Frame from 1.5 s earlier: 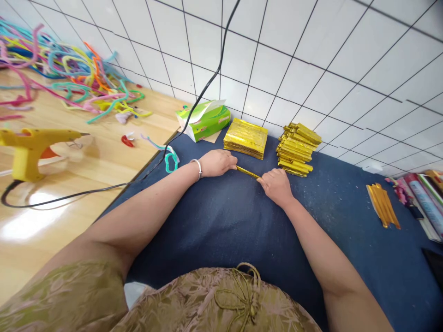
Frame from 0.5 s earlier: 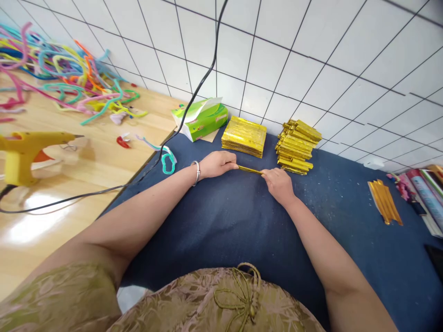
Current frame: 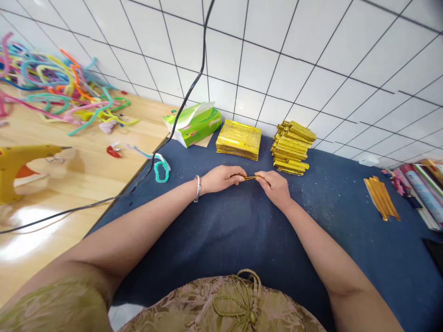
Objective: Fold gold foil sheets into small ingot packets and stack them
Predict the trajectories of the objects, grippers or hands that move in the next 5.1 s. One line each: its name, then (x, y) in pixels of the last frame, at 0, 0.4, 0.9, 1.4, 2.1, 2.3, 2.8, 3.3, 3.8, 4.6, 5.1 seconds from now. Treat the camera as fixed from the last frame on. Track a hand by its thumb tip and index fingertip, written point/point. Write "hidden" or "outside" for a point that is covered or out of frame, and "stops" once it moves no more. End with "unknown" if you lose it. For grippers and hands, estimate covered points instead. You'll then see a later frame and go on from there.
folded gold foil sheet: (249, 178) (257, 172) (257, 175) (257, 174) (258, 175) (258, 178) stops
left hand: (244, 178)/(246, 179) (250, 177)/(252, 176) (252, 179)/(249, 176) (248, 179)/(250, 172) (251, 180)/(255, 174) stops
right hand: (259, 180)/(256, 175) (257, 176)/(258, 171) (260, 177)/(257, 177) (261, 177)/(257, 180) (262, 176)/(260, 172) (262, 176)/(262, 170) (260, 176)/(268, 173) (261, 177)/(265, 172) stops

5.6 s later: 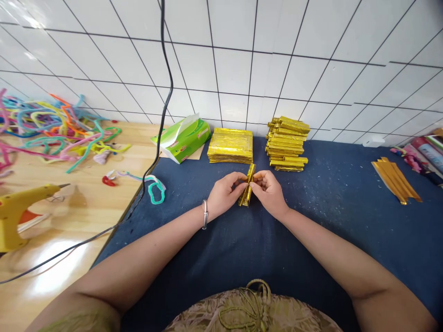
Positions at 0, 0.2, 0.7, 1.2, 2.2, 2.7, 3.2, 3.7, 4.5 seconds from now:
folded gold foil sheet: (247, 185) (246, 186) (242, 190) (239, 192) (243, 178) stops
left hand: (245, 185)/(247, 180) (244, 184)/(246, 179) (242, 182)/(247, 168) (241, 180)/(237, 173) (236, 180)/(234, 176) (241, 187)/(237, 185) (242, 187)/(238, 183) (244, 186)/(240, 183) (242, 183)/(239, 182)
right hand: (252, 184)/(255, 179) (251, 186)/(253, 180) (246, 191)/(248, 185) (244, 195)/(244, 188) (258, 180)/(258, 173) (258, 181)/(260, 171) (258, 178)/(261, 173) (254, 183)/(257, 176) (254, 181)/(257, 177)

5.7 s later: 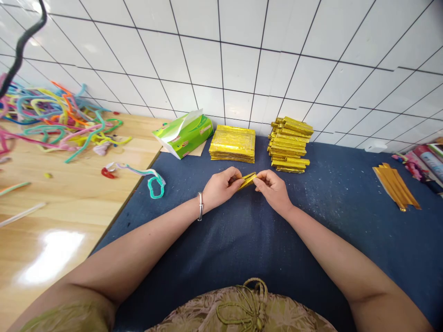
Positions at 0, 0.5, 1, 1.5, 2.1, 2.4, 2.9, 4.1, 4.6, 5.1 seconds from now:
folded gold foil sheet: (246, 181) (247, 181) (247, 181) (247, 182) (247, 181) (244, 177) (247, 169) (242, 175) stops
left hand: (242, 182)/(240, 181) (242, 183)/(241, 182) (242, 181)/(241, 182) (247, 188)/(243, 183) (243, 187)/(242, 183) (241, 185)/(240, 172) (234, 173)/(225, 165) (236, 172)/(230, 163) (233, 168)/(231, 163) (235, 171)/(233, 167)
right hand: (256, 180)/(257, 181) (255, 181)/(255, 182) (255, 181)/(256, 182) (257, 178)/(258, 181) (254, 184)/(251, 177) (259, 178)/(258, 172) (263, 173)/(263, 167) (244, 184)/(244, 178) stops

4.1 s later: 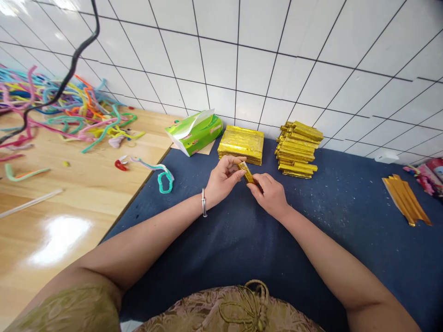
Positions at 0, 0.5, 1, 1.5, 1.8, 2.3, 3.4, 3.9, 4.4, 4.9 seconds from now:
left hand: (245, 173)/(239, 165) (242, 170)/(240, 165) (244, 173)/(242, 169) (245, 175)/(242, 171) (242, 174)/(244, 170) (243, 174)/(244, 171) (238, 172)/(238, 174) stops

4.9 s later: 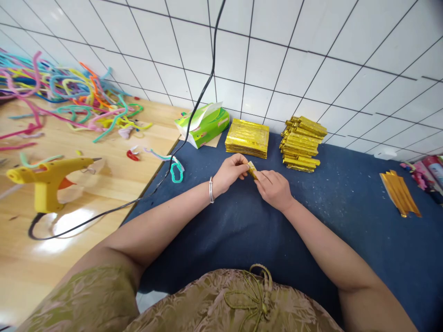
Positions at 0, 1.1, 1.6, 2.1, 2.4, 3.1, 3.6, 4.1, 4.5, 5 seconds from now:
left hand: (251, 167)/(248, 167) (247, 176)/(250, 168) (246, 178)/(250, 171) (247, 177)/(248, 171) (246, 177)/(247, 171) (247, 176)/(246, 176) (237, 168)/(237, 167) (238, 168)/(237, 167) (239, 169)/(240, 165) (239, 169)/(242, 165)
right hand: (259, 183)/(254, 172) (261, 181)/(255, 174) (260, 181)/(255, 176) (260, 181)/(255, 176) (260, 181)/(254, 175) (258, 182)/(255, 176) (265, 180)/(264, 170) (266, 179)/(265, 174) stops

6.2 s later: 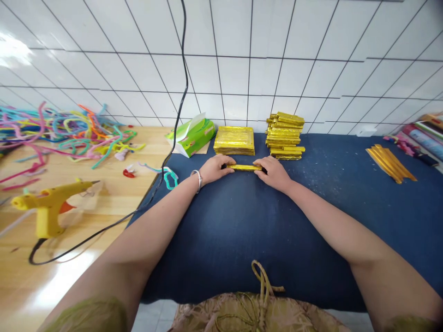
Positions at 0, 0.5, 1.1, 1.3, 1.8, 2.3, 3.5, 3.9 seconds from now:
folded gold foil sheet: (245, 167) (255, 168) (237, 160) (233, 152) (248, 159) (254, 167) (258, 162) (272, 152)
left hand: (233, 172)/(236, 165) (254, 182)/(253, 180) (242, 170)/(243, 163) (237, 166)/(236, 159) (236, 163)/(233, 156) (256, 173)/(253, 161) (253, 179)/(255, 169) (253, 178)/(253, 163)
right hand: (257, 172)/(254, 166) (252, 175)/(250, 159) (254, 176)/(253, 158) (254, 177)/(251, 164) (264, 170)/(263, 161) (257, 175)/(253, 166) (256, 175)/(254, 170) (266, 160)/(265, 156)

